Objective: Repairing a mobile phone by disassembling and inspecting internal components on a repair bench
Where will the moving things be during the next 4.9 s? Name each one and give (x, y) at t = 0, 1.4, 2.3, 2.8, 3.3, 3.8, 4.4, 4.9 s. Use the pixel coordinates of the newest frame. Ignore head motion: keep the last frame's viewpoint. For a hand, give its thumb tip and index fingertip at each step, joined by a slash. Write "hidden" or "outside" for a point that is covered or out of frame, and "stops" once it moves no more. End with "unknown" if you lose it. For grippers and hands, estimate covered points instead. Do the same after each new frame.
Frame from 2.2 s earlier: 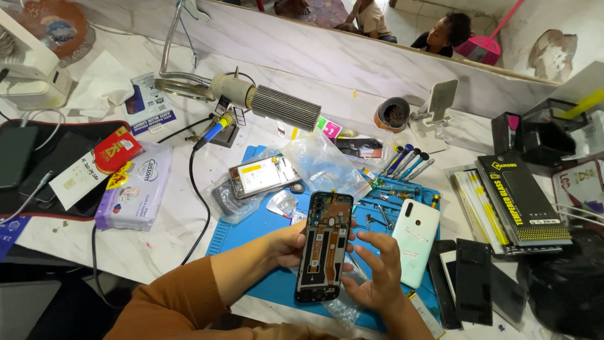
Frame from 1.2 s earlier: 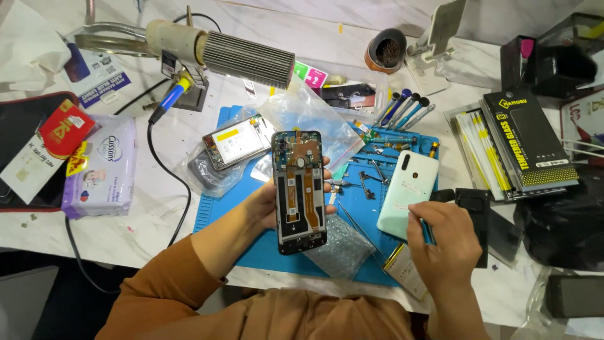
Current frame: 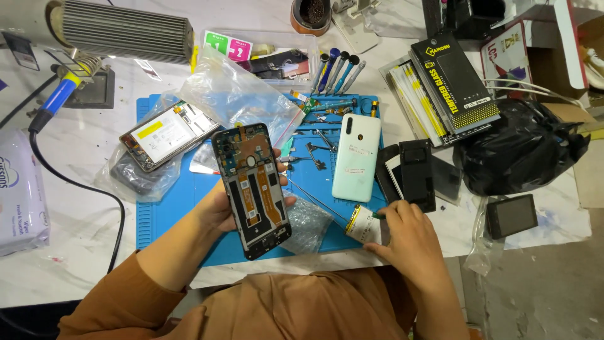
opened black phone chassis: (252, 191) (272, 192) (282, 191) (280, 195) (280, 203) (280, 210) stops
white and yellow phone battery: (366, 227) (355, 209) (366, 211) stops
left hand: (252, 169)/(277, 153) (278, 223)/(274, 160) (281, 229)/(277, 160) (275, 233)/(280, 165) (282, 250)/(254, 162) (283, 258)/(258, 184) (278, 261)/(253, 188) (278, 263)/(250, 194)
right hand: (366, 248)/(380, 213) (356, 229)/(362, 188) (287, 244)/(300, 195) (285, 248)/(300, 198) (286, 249)/(295, 198) (291, 254)/(297, 200) stops

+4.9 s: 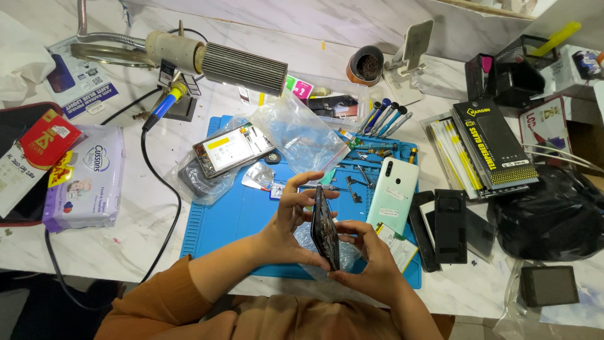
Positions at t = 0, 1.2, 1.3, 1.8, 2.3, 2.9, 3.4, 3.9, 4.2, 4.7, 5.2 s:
opened black phone chassis: (325, 229) (330, 230) (330, 231) (333, 229) (332, 233) (333, 233) (336, 236) (335, 237) (337, 237) (329, 232) (331, 228)
left hand: (323, 272)/(312, 205) (326, 266)/(316, 188) (329, 264)/(317, 188) (331, 263)/(322, 190) (334, 271)/(324, 196) (335, 269)/(321, 196) (338, 272)/(322, 198) (338, 272)/(326, 200) (338, 272)/(328, 201) (335, 268)/(317, 190) (330, 262)/(325, 177)
right hand: (328, 274)/(340, 225) (326, 277)/(340, 235) (327, 276)/(336, 237) (333, 268)/(336, 237) (329, 271)/(333, 242) (331, 270)/(333, 245) (331, 273)/(342, 228) (332, 275)/(342, 226) (332, 273)/(344, 221) (326, 277)/(348, 220) (326, 275)/(351, 220)

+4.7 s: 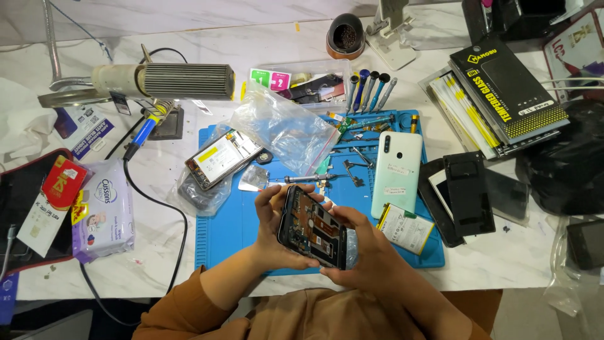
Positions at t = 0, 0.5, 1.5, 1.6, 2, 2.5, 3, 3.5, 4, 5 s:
opened black phone chassis: (312, 228) (315, 224) (315, 226) (315, 226) (314, 226) (316, 238) (321, 243) (324, 244) (323, 243) (327, 284)
bubble wrap piece: (351, 249) (351, 249) (351, 249) (351, 249) (351, 249) (313, 235) (280, 223) (283, 227) stops
left hand: (314, 267)/(280, 190) (308, 262)/(294, 172) (311, 263)/(317, 198) (311, 263)/(318, 198) (309, 265)/(316, 201) (307, 272)/(319, 205) (312, 279)/(330, 212) (312, 280)/(331, 210) (313, 280)/(331, 216) (311, 288)/(349, 251)
right hand: (325, 272)/(338, 210) (325, 270)/(340, 209) (322, 258)/(316, 247) (323, 256)/(315, 248) (323, 259)/(313, 249) (314, 277)/(318, 249) (314, 273)/(317, 255) (318, 276)/(311, 258) (317, 275)/(307, 255) (332, 253)/(318, 231)

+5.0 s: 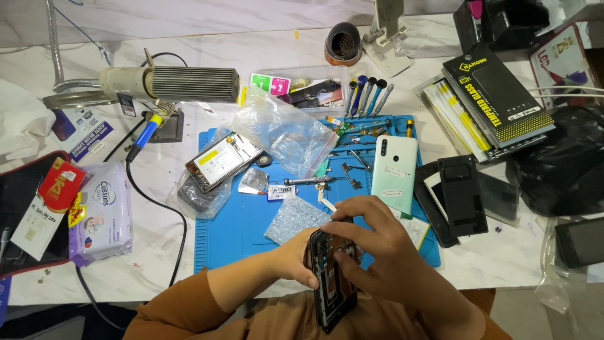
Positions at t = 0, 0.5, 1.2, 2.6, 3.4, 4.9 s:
left hand: (318, 283)/(353, 247) (319, 288)/(350, 262) (317, 293)/(353, 257) (315, 291)/(353, 253) (310, 289)/(342, 255) (312, 264)/(351, 230)
right hand: (338, 248)/(324, 226) (333, 238)/(327, 235) (331, 244)/(329, 243) (332, 264)/(334, 247) (342, 252)/(341, 223) (346, 247)/(335, 220)

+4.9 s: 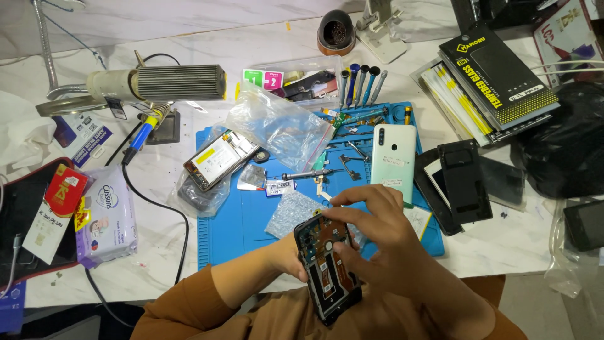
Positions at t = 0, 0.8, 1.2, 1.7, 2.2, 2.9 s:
opened black phone chassis: (327, 266) (329, 271) (329, 272) (328, 279) (327, 287) (327, 289)
left hand: (307, 258)/(347, 222) (312, 276)/(346, 239) (312, 283)/(346, 246) (308, 289)/(347, 248) (310, 293)/(347, 254) (314, 291)/(345, 247)
right hand: (335, 240)/(324, 213) (318, 253)/(311, 224) (322, 256)/(317, 227) (325, 256)/(317, 238) (317, 247)/(317, 255) (302, 230)/(329, 252)

